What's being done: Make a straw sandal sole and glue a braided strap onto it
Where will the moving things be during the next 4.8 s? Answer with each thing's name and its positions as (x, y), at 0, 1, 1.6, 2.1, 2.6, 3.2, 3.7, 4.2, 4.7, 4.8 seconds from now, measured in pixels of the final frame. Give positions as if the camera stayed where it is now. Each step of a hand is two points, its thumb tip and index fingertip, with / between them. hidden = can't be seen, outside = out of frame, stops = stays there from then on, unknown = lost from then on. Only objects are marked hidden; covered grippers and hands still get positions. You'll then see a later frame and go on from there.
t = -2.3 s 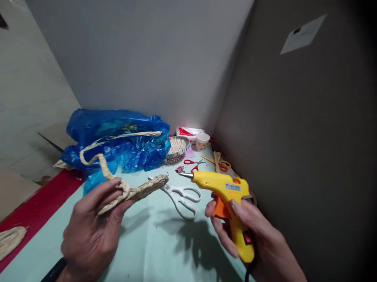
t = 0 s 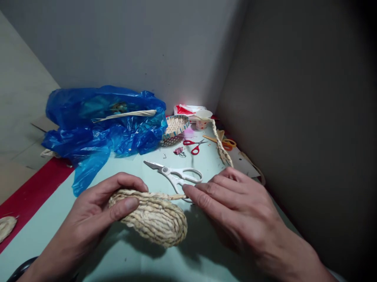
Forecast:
oval straw sandal sole with braided tail: (150, 217) (141, 206) (143, 195) (167, 214) (165, 236) (164, 235) (169, 247) (153, 229) (148, 220) (148, 221)
left hand: (143, 190)/(142, 189) (134, 183)/(133, 180) (133, 184)/(132, 180) (158, 195)/(164, 182) (165, 209)/(171, 198) (167, 209)/(168, 196) (173, 214)/(173, 208) (160, 194)/(158, 186) (147, 188)/(146, 187) (149, 190)/(146, 187)
right hand: (201, 199)/(186, 193) (194, 209)/(178, 191) (183, 200)/(174, 179) (194, 186)/(182, 178) (185, 210)/(176, 225) (190, 209)/(183, 223) (201, 218)/(187, 222) (198, 204)/(177, 196) (156, 228)/(151, 252) (156, 227)/(156, 252)

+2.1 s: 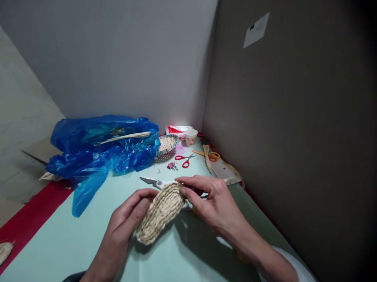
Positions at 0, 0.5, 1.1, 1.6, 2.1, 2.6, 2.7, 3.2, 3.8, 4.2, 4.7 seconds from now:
oval straw sandal sole with braided tail: (161, 212) (161, 230) (160, 230) (164, 238) (151, 224) (146, 220) (146, 222) (144, 216) (149, 212) (147, 215) (152, 222)
left hand: (154, 197)/(159, 189) (160, 210)/(165, 202) (161, 210)/(162, 200) (166, 213)/(167, 210) (155, 198)/(154, 193) (145, 194)/(144, 194) (147, 196)/(144, 195) (135, 190)/(138, 189) (146, 195)/(145, 190) (143, 192)/(145, 188) (153, 199)/(156, 192)
right hand: (181, 188)/(172, 183) (175, 205)/(168, 218) (179, 206)/(174, 218) (187, 211)/(178, 217) (184, 198)/(168, 195) (153, 227)/(149, 247) (153, 227)/(154, 248) (146, 237)/(152, 250) (142, 232)/(151, 242) (151, 219)/(155, 236) (157, 210)/(159, 217)

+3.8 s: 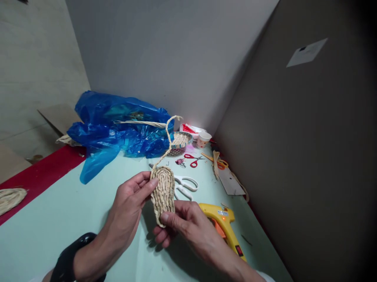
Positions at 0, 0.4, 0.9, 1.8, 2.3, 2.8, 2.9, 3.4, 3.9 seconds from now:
oval straw sandal sole with braided tail: (163, 196) (161, 198) (163, 206) (144, 185) (141, 184) (124, 191) (122, 194) (134, 205) (148, 228)
yellow hot glue gun: (221, 220) (221, 220) (221, 220) (219, 216) (220, 216) (224, 216) (210, 192) (196, 169) (192, 161)
left hand: (164, 180)/(161, 176) (163, 176)/(161, 174) (169, 185)/(169, 180) (152, 163)/(149, 162) (148, 163)/(141, 163) (135, 165)/(131, 161) (134, 169)/(130, 163) (143, 181)/(143, 174) (150, 204)/(156, 187)
right hand: (157, 211)/(158, 224) (167, 203)/(165, 219) (172, 196)/(169, 204) (224, 221)/(230, 221) unknown

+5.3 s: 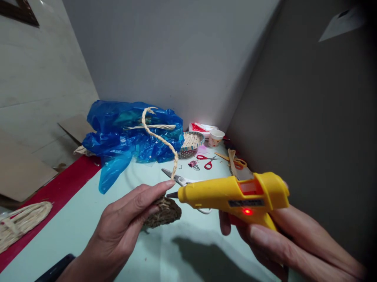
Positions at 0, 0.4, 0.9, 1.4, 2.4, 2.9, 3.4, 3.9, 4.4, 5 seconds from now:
yellow hot glue gun: hidden (235, 200) (236, 201) (238, 201) (242, 199) (244, 200) (243, 201) stops
left hand: (155, 204)/(175, 183) (156, 206)/(176, 186) (160, 209)/(178, 190) (160, 208)/(176, 186) (161, 209)/(176, 187) (160, 208)/(174, 186) (159, 203)/(170, 185) (155, 204)/(168, 183) (153, 200)/(163, 177) (151, 199)/(161, 179)

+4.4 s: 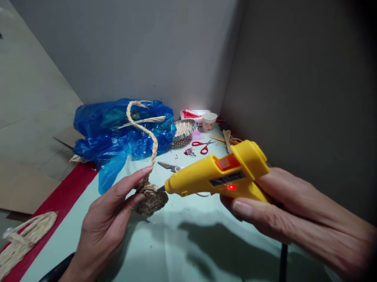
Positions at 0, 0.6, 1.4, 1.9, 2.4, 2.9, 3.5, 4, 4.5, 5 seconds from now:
left hand: (144, 193)/(145, 169) (142, 192)/(146, 171) (142, 192)/(139, 169) (137, 190)/(130, 164) unknown
right hand: (232, 202)/(227, 209) (239, 202)/(240, 216) (239, 198)/(232, 210) (236, 200)/(221, 201) (232, 201)/(225, 207) (231, 202)/(236, 216) (232, 206)/(225, 211) (230, 203)/(229, 210) (232, 204)/(228, 210) (232, 207)/(221, 205)

